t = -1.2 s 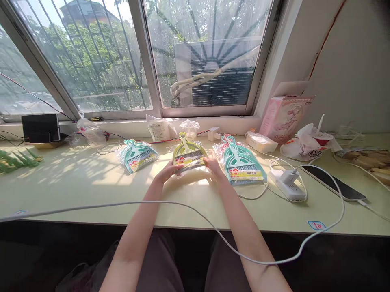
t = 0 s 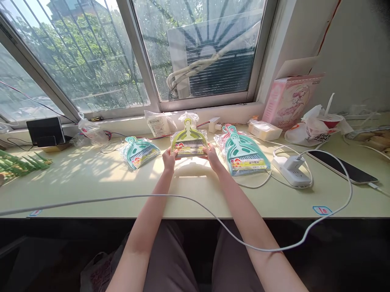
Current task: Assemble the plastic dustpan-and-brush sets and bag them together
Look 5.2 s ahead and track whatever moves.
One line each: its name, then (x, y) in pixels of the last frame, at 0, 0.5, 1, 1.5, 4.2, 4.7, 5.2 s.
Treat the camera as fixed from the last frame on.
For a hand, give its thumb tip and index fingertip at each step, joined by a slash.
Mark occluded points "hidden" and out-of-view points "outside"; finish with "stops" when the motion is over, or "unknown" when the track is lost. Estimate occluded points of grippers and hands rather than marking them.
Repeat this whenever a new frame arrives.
lime green bagged dustpan set: (190, 140) (182, 150) (152, 151) (135, 152) (123, 158) stops
teal dustpan: (243, 152) (243, 152) (243, 152) (243, 152) (171, 152) (183, 148) (181, 145)
teal hand brush: (244, 155) (244, 155) (244, 155) (244, 155) (173, 152) (183, 149) (181, 145)
yellow label card: (248, 164) (248, 164) (248, 164) (248, 164) (190, 163) (199, 160) (195, 160)
clear plastic bag: (243, 154) (243, 154) (243, 154) (243, 154) (138, 145) (116, 161) (87, 181)
left hand: (177, 150)/(175, 144) (182, 160)/(181, 159) unknown
right hand: (201, 146)/(202, 143) (201, 153)/(202, 148) (198, 152)/(197, 150) (193, 159)/(191, 160) (186, 153)/(190, 152) (194, 149)/(197, 150) (196, 148)/(201, 144)

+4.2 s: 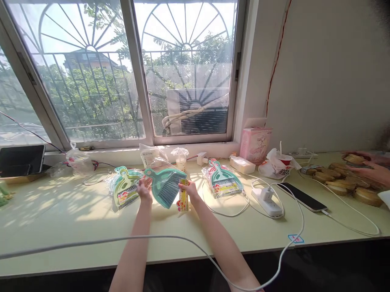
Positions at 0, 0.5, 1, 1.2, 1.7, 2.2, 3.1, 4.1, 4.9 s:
teal dustpan: (165, 186) (176, 181) (174, 178) (153, 176) (177, 176) (179, 179) (162, 191) (166, 195) (176, 194)
teal hand brush: (167, 185) (176, 183) (174, 179) (154, 176) (179, 173) (181, 176) (196, 181) (191, 197) (175, 192)
yellow label card: (183, 196) (192, 193) (187, 193) (188, 193) (191, 194) (191, 194) (191, 194) hidden hidden
clear plastic bag: (137, 178) (113, 195) (79, 218) stops
right hand: (178, 186)/(182, 185) (186, 183)/(188, 183) (188, 182)/(192, 177) (193, 188)/(190, 178) (175, 187)/(181, 175) (176, 183)/(183, 177) (194, 179)/(197, 172) (194, 181)/(192, 184) (183, 178)/(184, 177)

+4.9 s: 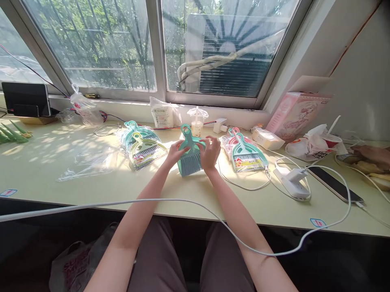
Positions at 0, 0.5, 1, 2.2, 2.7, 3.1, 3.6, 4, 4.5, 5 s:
teal dustpan: (190, 157) (191, 157) (191, 156) (170, 138) (171, 139) (172, 139) (193, 146) (190, 142) (194, 145) (188, 144)
teal hand brush: (190, 154) (191, 155) (192, 155) (172, 139) (173, 140) (174, 140) (193, 146) (191, 142) (194, 144) (189, 144)
yellow label card: hidden hidden hidden (187, 164) (192, 176) (189, 177) (199, 155) (194, 151) stops
clear plastic bag: (90, 165) (90, 165) (90, 165) (90, 165) (90, 165) (90, 165) (90, 165) (90, 165) (85, 166) (85, 137)
left hand: (192, 147)/(190, 144) (190, 145)/(191, 144) (190, 153)/(190, 150) (169, 139)/(164, 138) (169, 140)/(164, 138) (171, 140)/(166, 138) (196, 155)/(192, 145) (191, 152)/(186, 142) (110, 161)/(99, 157) (77, 144)/(76, 143)
right hand: (200, 141)/(200, 140) (195, 141)/(196, 144) (201, 139)/(197, 143) (191, 160)/(190, 162) (190, 160)/(189, 161) (188, 163)/(188, 156) (206, 142)/(208, 143) (195, 147)/(196, 145) (198, 149)/(200, 146) (193, 147)/(196, 145)

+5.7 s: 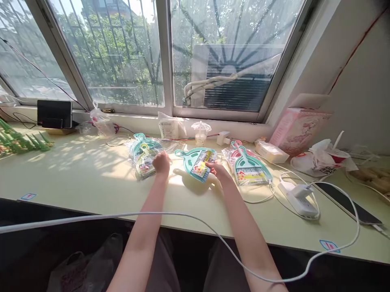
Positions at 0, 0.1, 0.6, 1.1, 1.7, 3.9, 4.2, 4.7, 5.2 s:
teal dustpan: (198, 162) (197, 163) (199, 158) (195, 159) (198, 152) (192, 150) (202, 150) stops
teal hand brush: (199, 161) (197, 162) (199, 157) (196, 158) (198, 152) (193, 150) (203, 150) stops
yellow label card: (204, 165) (201, 165) (204, 160) (199, 162) (201, 158) (196, 157) (206, 159) stops
clear plastic bag: (160, 152) (163, 151) (165, 149) (177, 147) (176, 146) (192, 145) (203, 147) stops
left hand: (165, 153)/(165, 154) (169, 153)/(168, 152) (170, 154)/(171, 146) (179, 154)/(183, 149) (159, 145)/(167, 143) (180, 145)/(189, 146) (201, 161)/(194, 152) (202, 163)/(196, 148) (202, 160)/(193, 147)
right hand: (205, 164)/(206, 160) (203, 164)/(205, 161) (203, 160)/(207, 158) (198, 161)/(202, 158) (200, 157)/(203, 156) (198, 158)/(200, 155) (206, 159)/(208, 156) (219, 151)/(215, 155) (213, 153)/(212, 154)

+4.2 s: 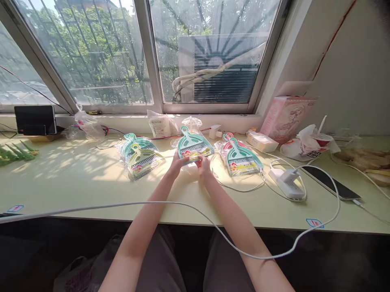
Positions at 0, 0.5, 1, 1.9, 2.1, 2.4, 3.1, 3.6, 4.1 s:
teal dustpan: (193, 146) (196, 143) (195, 145) (196, 143) (195, 143) (169, 142) (181, 153) (188, 149) (189, 152)
teal hand brush: (194, 146) (196, 144) (195, 145) (196, 144) (195, 144) (170, 143) (181, 153) (189, 149) (188, 152)
yellow label card: (197, 154) (199, 153) (197, 154) (199, 150) (198, 153) (174, 148) (182, 159) (189, 156) (190, 160)
clear plastic bag: (193, 143) (196, 140) (195, 141) (196, 139) (195, 140) (168, 141) (181, 153) (188, 148) (189, 152)
left hand: (192, 157)/(185, 149) (194, 158)/(187, 145) (193, 156)/(184, 143) (190, 151)/(191, 150) (193, 155)/(190, 154) (173, 151)/(171, 150) (175, 159)/(175, 159) (183, 158)/(181, 154) (183, 159)/(179, 153)
right hand: (198, 154)/(200, 151) (210, 146)/(207, 150) (205, 148)/(204, 149) (198, 151)/(202, 149) (197, 152)/(200, 151) (201, 146)/(198, 143) (196, 150)/(195, 151) (204, 147)/(201, 148) (200, 154)/(199, 153)

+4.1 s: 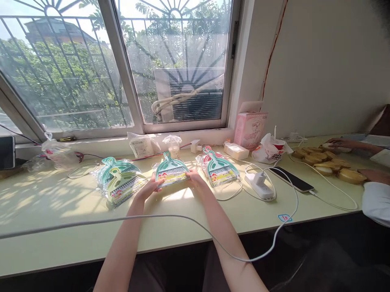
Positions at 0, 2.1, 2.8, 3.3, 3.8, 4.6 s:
teal dustpan: (171, 171) (115, 183) (120, 176) (124, 183) stops
teal hand brush: (171, 171) (116, 183) (121, 178) (124, 184) stops
yellow label card: (172, 178) (123, 190) (123, 187) (128, 192) stops
clear plastic bag: (171, 170) (115, 182) (118, 176) (123, 183) stops
teal dustpan and brush set: (221, 168) (221, 168) (221, 168) (219, 168) (221, 165) (162, 167)
clear plastic bag: (221, 170) (221, 170) (221, 170) (218, 169) (219, 166) (160, 166)
left hand: (166, 179)/(163, 172) (111, 198)/(113, 195) (119, 191)/(102, 187) (121, 188)/(107, 181) (175, 175)/(171, 168) (151, 168)/(150, 167)
right hand: (182, 171)/(182, 170) (141, 182)/(143, 177) (136, 181)/(144, 171) (227, 163)/(230, 161) (223, 154)/(228, 154) (172, 178)/(172, 179)

